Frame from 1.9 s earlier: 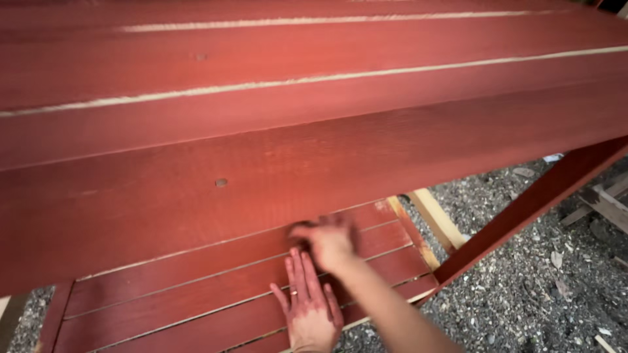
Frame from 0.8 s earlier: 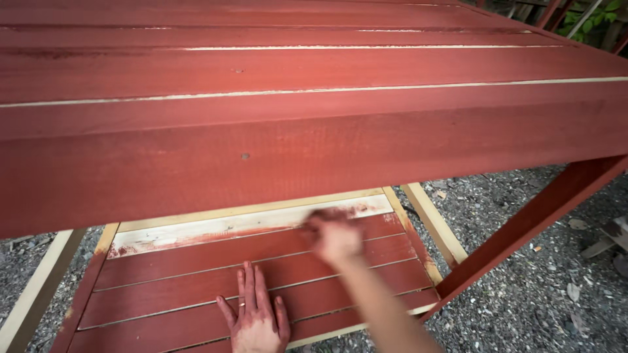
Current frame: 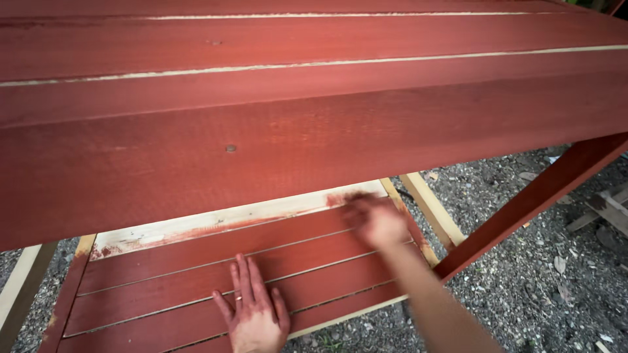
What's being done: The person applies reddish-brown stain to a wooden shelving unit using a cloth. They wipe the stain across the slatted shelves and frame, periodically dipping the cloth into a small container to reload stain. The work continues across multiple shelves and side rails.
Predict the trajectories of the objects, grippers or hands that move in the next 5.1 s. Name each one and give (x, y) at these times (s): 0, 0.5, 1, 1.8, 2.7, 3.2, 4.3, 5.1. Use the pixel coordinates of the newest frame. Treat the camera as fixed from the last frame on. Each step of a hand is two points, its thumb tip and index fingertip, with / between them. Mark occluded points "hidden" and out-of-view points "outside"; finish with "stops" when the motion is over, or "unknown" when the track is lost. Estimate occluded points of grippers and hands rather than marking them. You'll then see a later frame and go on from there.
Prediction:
stain-soaked reddish-brown cloth: (359, 206) (316, 237) (346, 225) (365, 233) (390, 227) (387, 218) (354, 261) (385, 239)
left hand: (273, 290)/(246, 260) (272, 295)/(246, 263) (307, 292)/(282, 260) (308, 294)/(282, 263) (307, 295)/(280, 264) (308, 294)/(283, 263) (307, 295)/(288, 263) (370, 281)/(348, 250)
right hand: (352, 215)/(349, 204) (312, 251)/(312, 240) (336, 235)/(337, 225) (359, 241)/(361, 229) (381, 240)/(386, 226) (380, 225)/(382, 214) (346, 272)/(341, 254) (381, 249)/(383, 235)

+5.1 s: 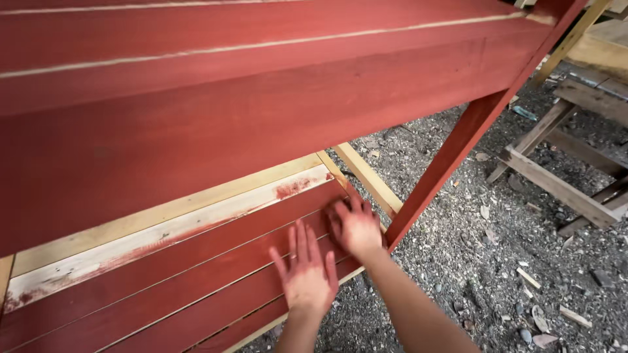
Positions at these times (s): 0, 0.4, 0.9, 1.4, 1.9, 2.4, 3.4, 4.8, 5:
stain-soaked reddish-brown cloth: (338, 211) (339, 195) (334, 231) (191, 258) (338, 178) (142, 317) (65, 329) (332, 200) (335, 194)
left hand: (328, 252)/(304, 227) (324, 255)/(302, 228) (196, 302)/(156, 281) (156, 330)/(105, 315) (166, 321)/(116, 309) (67, 300)/(16, 275) outside (252, 266)/(225, 231) (251, 235)/(222, 210)
right hand: (335, 221)/(336, 207) (336, 207)/(337, 196) (327, 250)/(328, 228) (184, 285)/(186, 273) (323, 187)/(331, 175) (140, 349)/(136, 313) outside/(43, 332) (324, 221)/(323, 192) (327, 212)/(327, 183)

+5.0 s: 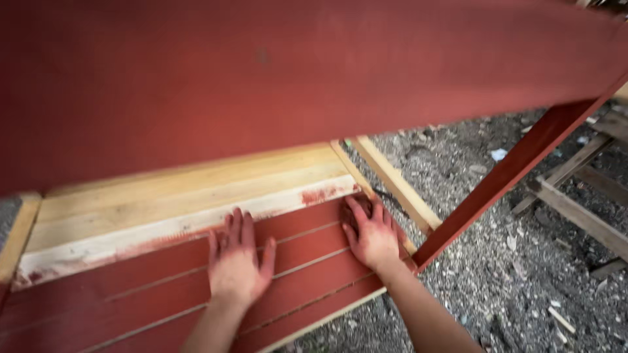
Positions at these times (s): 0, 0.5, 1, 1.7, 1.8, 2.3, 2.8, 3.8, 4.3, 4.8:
stain-soaked reddish-brown cloth: (357, 208) (286, 197) (350, 185) (350, 173) (341, 180) (301, 189) (257, 199) (177, 244) (137, 245) (104, 269)
left hand: (269, 241)/(241, 212) (239, 237)/(215, 214) (231, 238)/(210, 210) (216, 229)/(202, 205) (197, 225)/(184, 199) (73, 286)/(53, 240) (124, 271)/(85, 248) (106, 320)/(54, 303) (101, 337)/(44, 317) (101, 343)/(55, 318)
right hand: (346, 226)/(350, 196) (278, 214)/(285, 194) (335, 181)/(342, 153) (336, 186)/(351, 165) (325, 192)/(337, 173) (71, 283)/(60, 258) (254, 215)/(250, 199) (186, 258)/(166, 244) (154, 260)/(128, 248) (132, 278)/(88, 269)

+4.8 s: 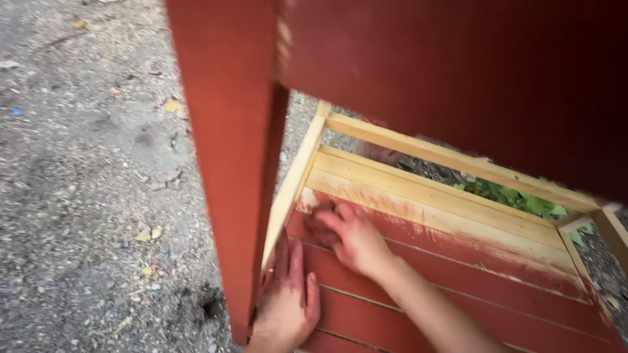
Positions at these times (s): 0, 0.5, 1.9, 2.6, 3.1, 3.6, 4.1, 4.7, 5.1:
stain-soaked reddish-brown cloth: (323, 222) (320, 216) (453, 237) (391, 218) (403, 205) (385, 211) (403, 224) (354, 203) (388, 227)
left hand: (311, 277)/(294, 239) (310, 275)/(287, 237) (298, 271)/(284, 231) (345, 255)/(331, 217) (350, 253)/(352, 218) (332, 257)/(314, 215) (311, 240)/(291, 208) (318, 252)/(293, 220) (329, 264)/(315, 246)
right hand: (333, 239)/(317, 215) (330, 233)/(312, 216) (445, 242)/(447, 226) (392, 232)/(388, 209) (406, 225)/(400, 204) (374, 208)/(370, 207) (402, 232)/(395, 214) (367, 218)/(354, 197) (387, 236)/(380, 221)

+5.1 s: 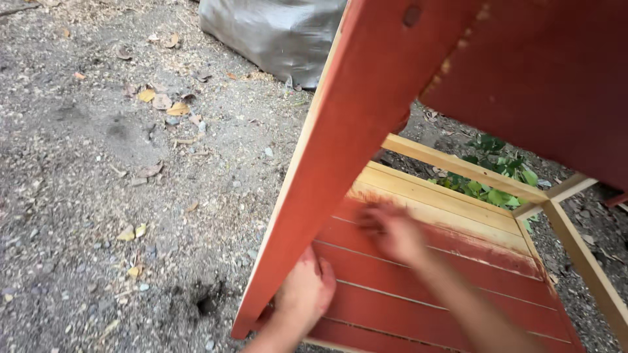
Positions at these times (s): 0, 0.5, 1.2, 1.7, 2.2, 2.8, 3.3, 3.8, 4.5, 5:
stain-soaked reddish-brown cloth: (371, 220) hidden hidden (302, 178) (476, 246) (314, 198) (487, 262) (449, 265) (389, 228) (380, 220)
left hand: (320, 257)/(305, 240) (309, 255)/(295, 235) (309, 246)/(285, 214) (302, 248)/(275, 214) (321, 245)/(301, 211) (318, 238)/(297, 204) (377, 247)/(364, 209) (404, 254)/(395, 237) (391, 249)/(380, 213) (369, 239)/(358, 205)
right hand: (370, 229)/(363, 215) (334, 224)/(328, 210) (299, 205)/(295, 186) (311, 198)/(306, 178) (468, 250)/(478, 240) (323, 217)/(317, 201) (476, 265)/(473, 255) (444, 247)/(444, 236) (400, 230)/(391, 217) (392, 230)/(387, 215)

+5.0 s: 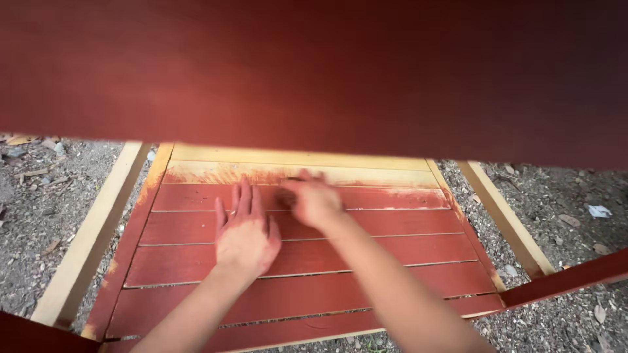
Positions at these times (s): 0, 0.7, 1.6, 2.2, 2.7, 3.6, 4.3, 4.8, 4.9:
stain-soaked reddish-brown cloth: (289, 193) (383, 204) (400, 194) (411, 202) (420, 204) hidden hidden hidden hidden
left hand: (269, 219)/(249, 186) (299, 236)/(289, 196) (385, 263)/(364, 228) (357, 231)/(343, 199) (360, 234)/(345, 199) (380, 226)/(367, 221) (314, 191)/(304, 177) (309, 209)/(303, 215) (315, 208)/(309, 213)
right hand: (304, 201)/(295, 187) (378, 206)/(377, 196) (399, 202)/(397, 191) (417, 190)/(422, 175) (423, 189)/(433, 174) (423, 180)/(431, 169) (354, 171)/(364, 157) (417, 180)/(427, 162) (401, 185)/(415, 168)

